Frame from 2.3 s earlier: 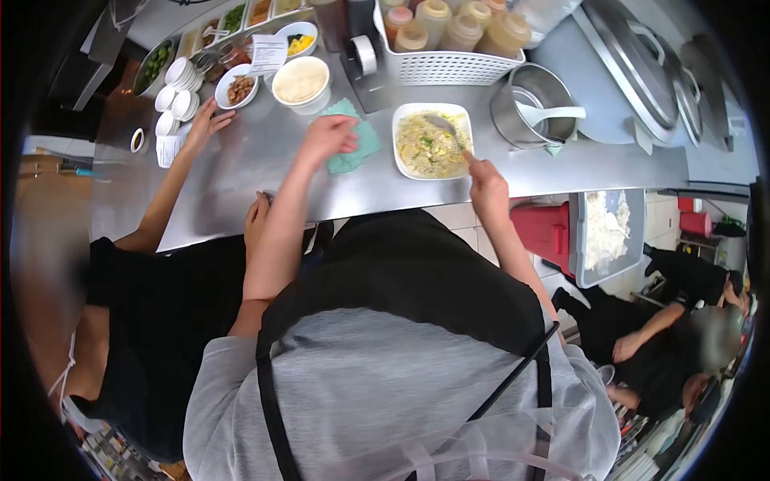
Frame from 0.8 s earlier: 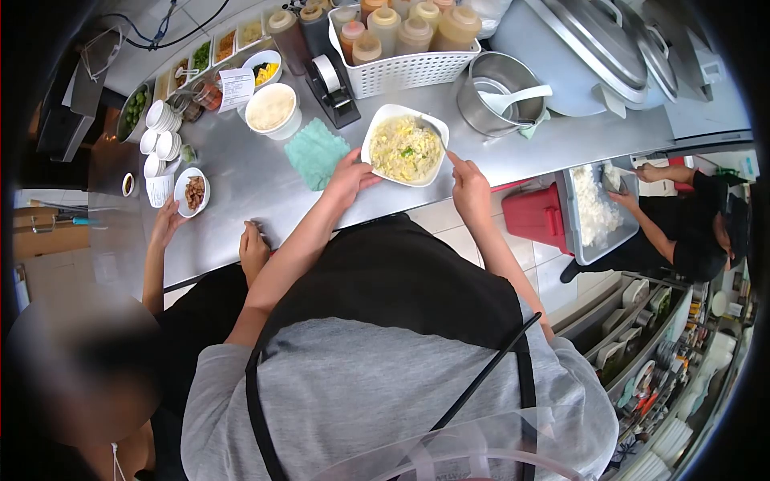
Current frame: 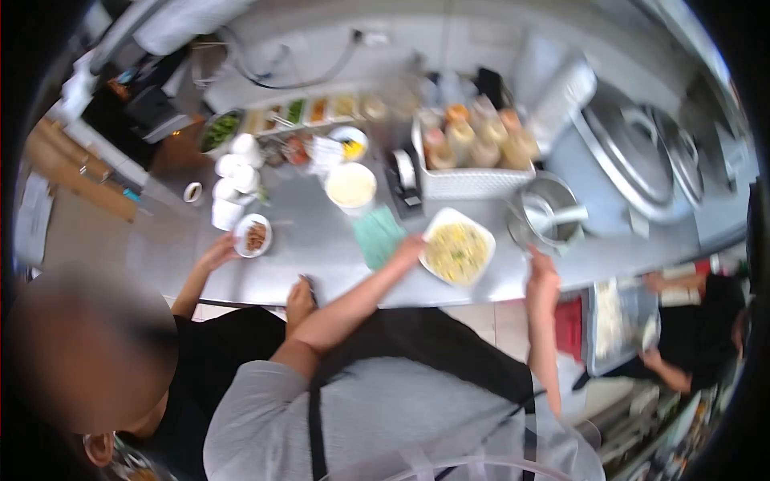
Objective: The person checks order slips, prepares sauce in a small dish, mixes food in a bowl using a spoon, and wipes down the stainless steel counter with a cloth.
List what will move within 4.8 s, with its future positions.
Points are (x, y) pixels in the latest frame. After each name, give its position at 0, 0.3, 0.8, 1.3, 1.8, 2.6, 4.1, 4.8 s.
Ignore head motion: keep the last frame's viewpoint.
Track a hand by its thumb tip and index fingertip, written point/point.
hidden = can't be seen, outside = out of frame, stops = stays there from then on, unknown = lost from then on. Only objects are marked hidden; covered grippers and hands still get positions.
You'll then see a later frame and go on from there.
square white bowl of fried rice: (457, 249) (455, 250) (435, 239) (372, 235) (417, 242) (317, 245) (294, 252) (294, 252)
metal spoon: (520, 236) (546, 215) hidden hidden hidden hidden hidden hidden
green cleaning cloth: (378, 236) (378, 236) (378, 236) (411, 222) (452, 205) (499, 300) hidden (439, 250)
left hand: (431, 243)/(434, 240) (421, 237)/(418, 223) (402, 249)/(408, 237) (331, 252)/(340, 236) (373, 245)/(383, 234) (293, 271)/(297, 261) (386, 188)/(381, 176) (467, 208)/(466, 189)
right hand: (537, 267)/(531, 248) (566, 226)/(564, 221) (533, 207)/(529, 198) (415, 232)/(412, 215) (455, 205)/(445, 200) (497, 289)/(493, 288) (560, 313)/(569, 307) (414, 247)/(433, 220)

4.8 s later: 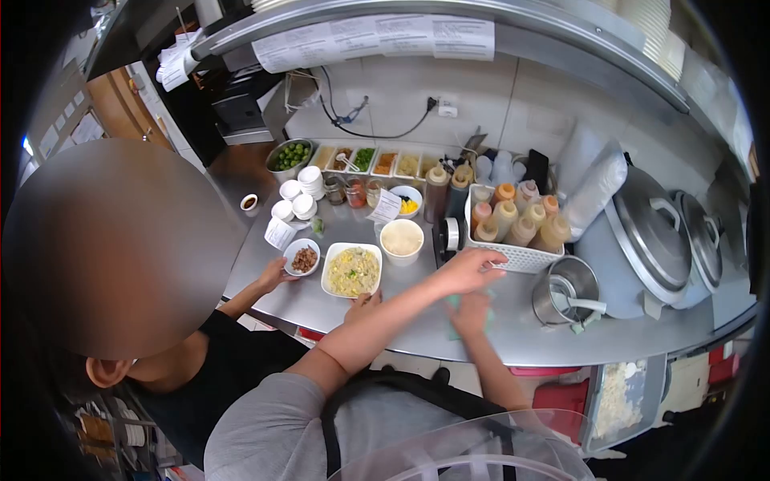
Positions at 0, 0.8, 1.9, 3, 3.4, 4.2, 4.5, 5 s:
green cleaning cloth: (467, 313) (614, 385) (501, 317) (489, 346) (584, 367) (507, 322) stops
left hand: (503, 274)/(504, 259) (488, 351)/(485, 345) (374, 428)/(365, 432) (357, 423)/(352, 428) (367, 406)/(363, 410) (372, 409)/(368, 411) (385, 406)/(380, 407) (419, 394)/(419, 393)
right hand: (447, 304)/(468, 283) (618, 386)/(623, 375) (488, 333)/(493, 310) (483, 367)/(484, 345) (569, 376)/(580, 361) (491, 337)/(497, 314) stops

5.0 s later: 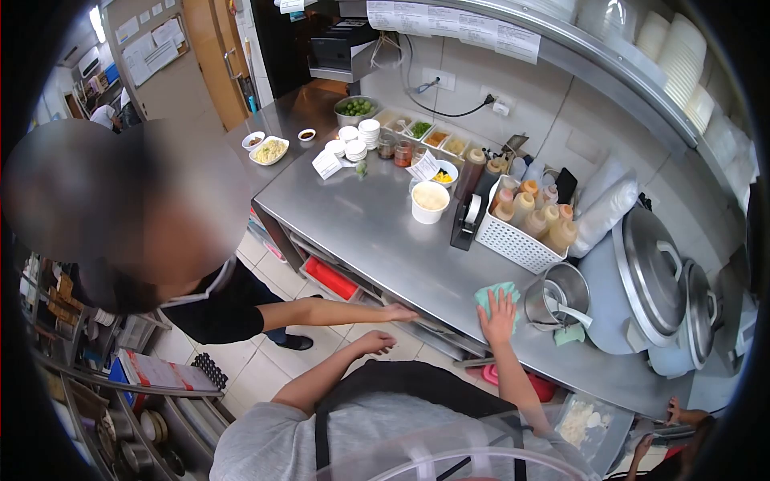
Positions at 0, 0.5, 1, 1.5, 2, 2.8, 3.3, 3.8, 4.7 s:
green cleaning cloth: (497, 302) (470, 322) (496, 311) (485, 272) (487, 313) stops
left hand: (395, 342)/(395, 344) (418, 281)/(413, 266) (414, 293)/(410, 267) (415, 294)/(412, 267) (416, 293)/(412, 272) (416, 294)/(412, 265) stops
right hand: (481, 309)/(492, 292) (462, 336)/(460, 322) (480, 318)/(494, 304) (466, 274)/(487, 260) (475, 324)/(483, 306) (477, 323)/(485, 306) unknown

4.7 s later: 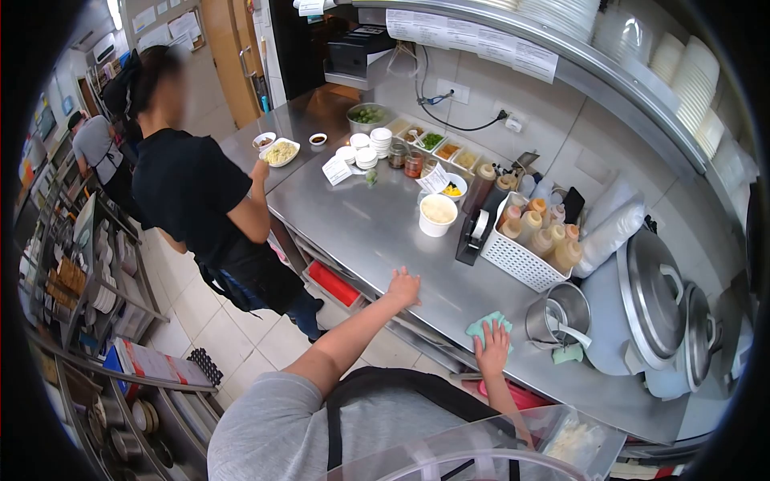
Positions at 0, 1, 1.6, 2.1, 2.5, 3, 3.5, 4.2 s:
green cleaning cloth: (490, 328) hidden (489, 330) (492, 317) (440, 282) (507, 290) (396, 342) (417, 252)
left hand: (419, 307)/(418, 277) (419, 305)/(416, 277) (417, 307)/(416, 279) (414, 307)/(414, 282) (370, 349)/(367, 341) (298, 384)/(292, 383) (323, 371)/(317, 372) (330, 361)/(327, 361)

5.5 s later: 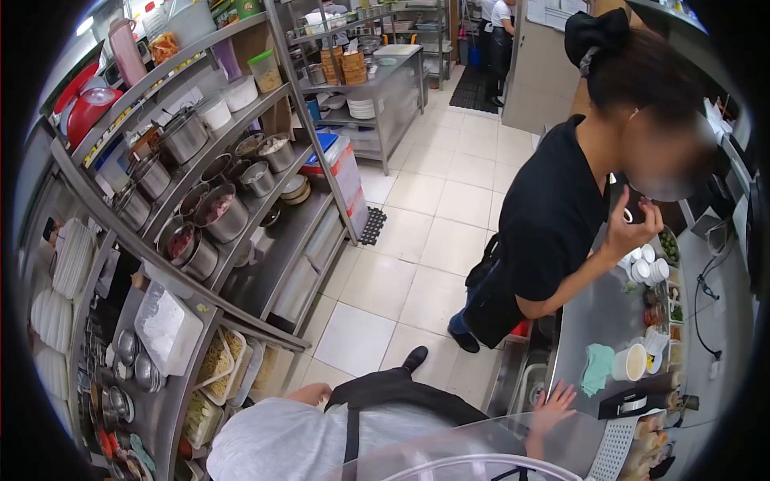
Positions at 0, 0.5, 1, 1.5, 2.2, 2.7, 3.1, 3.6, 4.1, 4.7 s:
left hand: (337, 397)/(330, 396) (355, 288)/(354, 290) (328, 241)/(329, 244) (352, 190)/(351, 193) (416, 134)/(414, 142) (438, 82)/(437, 95) (425, 141)/(433, 146) (418, 209)/(422, 218) (397, 271)/(398, 280) (385, 382)/(382, 388)
right hand: (544, 396)/(564, 382) (534, 367)/(551, 360) (470, 278)/(478, 278) (479, 197)/(482, 201) (471, 181)/(475, 185) (437, 186)/(441, 194) (382, 204)/(381, 213) (345, 253)/(344, 263) (329, 288)/(324, 299) (303, 324)/(297, 328)

